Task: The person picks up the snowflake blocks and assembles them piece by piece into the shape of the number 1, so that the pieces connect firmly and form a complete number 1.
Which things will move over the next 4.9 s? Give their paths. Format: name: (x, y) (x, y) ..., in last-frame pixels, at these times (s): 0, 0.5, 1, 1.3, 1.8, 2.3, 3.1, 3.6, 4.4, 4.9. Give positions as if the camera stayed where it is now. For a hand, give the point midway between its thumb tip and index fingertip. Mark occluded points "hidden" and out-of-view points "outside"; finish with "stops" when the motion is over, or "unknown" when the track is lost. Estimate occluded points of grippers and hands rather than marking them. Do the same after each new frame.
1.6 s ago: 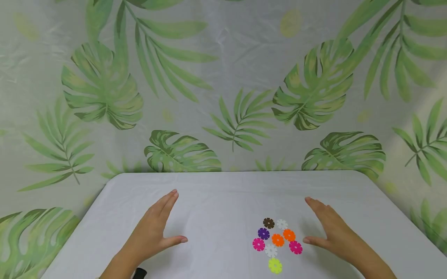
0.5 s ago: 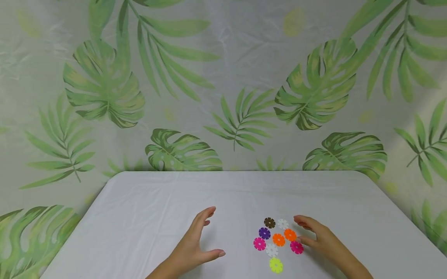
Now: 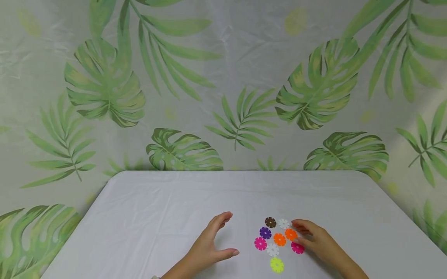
pink snowflake block: (261, 243) (261, 243) (261, 243) (261, 243) (260, 243) (259, 236) (249, 209) (249, 207) (246, 207) (248, 211)
orange snowflake block: (291, 235) (291, 235) (291, 235) (291, 235) (292, 234) (293, 231) (282, 211) (267, 204) (259, 205) (260, 208)
left hand: (237, 230) (251, 236) (260, 239) (263, 241) (264, 242) (264, 234) (253, 206) (254, 206) (251, 206) (253, 210)
right hand: (293, 229) (293, 230) (291, 230) (291, 232) (294, 232) (293, 228) (284, 209) (270, 203) (263, 204) (263, 208)

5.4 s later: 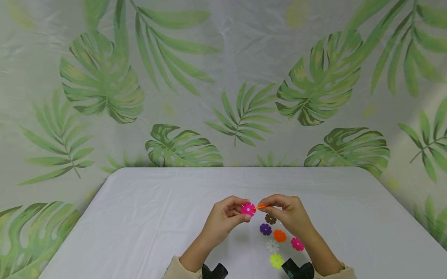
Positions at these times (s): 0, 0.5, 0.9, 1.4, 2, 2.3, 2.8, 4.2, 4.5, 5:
pink snowflake block: (249, 209) (246, 210) (247, 210) (244, 206) (241, 212) (239, 212) stops
orange snowflake block: (263, 207) (258, 208) (257, 208) (255, 205) (251, 209) (250, 210) (247, 206) stops
right hand: (263, 207) (261, 208) (260, 208) (261, 205) (259, 204) (257, 205) (285, 204) (298, 237) (298, 239) (299, 235)

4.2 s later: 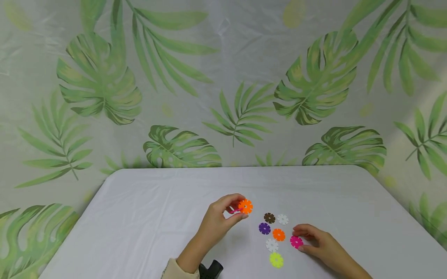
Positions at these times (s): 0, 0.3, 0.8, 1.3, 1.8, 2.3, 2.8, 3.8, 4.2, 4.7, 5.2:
pink snowflake block: (297, 242) (300, 241) (301, 235) (296, 213) (284, 200) (269, 199) (258, 199) (256, 203) stops
right hand: (297, 236) (297, 238) (297, 234) (297, 211) (285, 200) (272, 198) (260, 200) (258, 205) stops

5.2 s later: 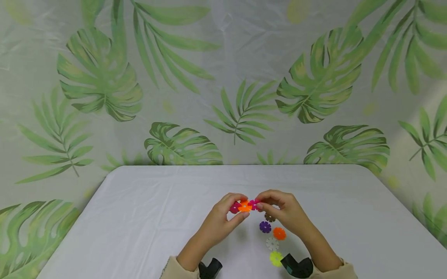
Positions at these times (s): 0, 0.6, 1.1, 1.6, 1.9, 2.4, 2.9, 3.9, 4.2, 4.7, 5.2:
white snowflake block: (283, 218) (283, 218) (283, 218) (283, 218) (283, 218) (283, 218) (283, 218) (287, 207) (285, 201) (276, 196) (268, 197)
right hand: (259, 204) (256, 204) (260, 199) (278, 200) (282, 204) (285, 211) (285, 213) (286, 205) (285, 198) (276, 194) (268, 195)

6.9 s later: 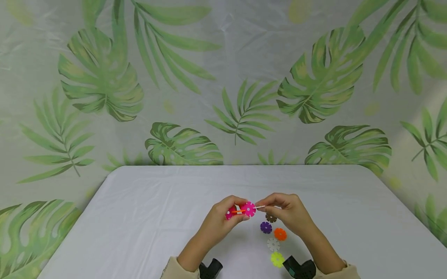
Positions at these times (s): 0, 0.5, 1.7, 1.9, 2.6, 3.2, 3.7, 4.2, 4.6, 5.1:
orange snowflake block: (238, 212) (238, 213) (236, 210) (234, 211) (232, 213) (231, 213) (229, 212) stops
pink snowflake block: (249, 209) (249, 210) (245, 208) (243, 209) (242, 212) (240, 211) (239, 210) stops
white snowflake block: (261, 206) (258, 207) (254, 205) (253, 206) (250, 209) (249, 208) (247, 207) stops
right hand: (263, 207) (262, 208) (260, 203) (259, 203) (256, 205) (261, 201) (273, 202) (272, 210) stops

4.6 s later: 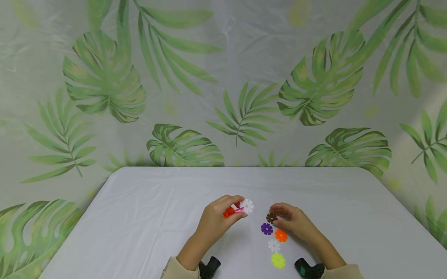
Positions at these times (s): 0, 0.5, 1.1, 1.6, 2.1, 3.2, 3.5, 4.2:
brown snowflake block: (272, 218) (276, 216) (275, 208) (272, 198) (265, 194) (256, 202) stops
right hand: (273, 214) (274, 215) (275, 205) (275, 196) (271, 193) (261, 202) stops

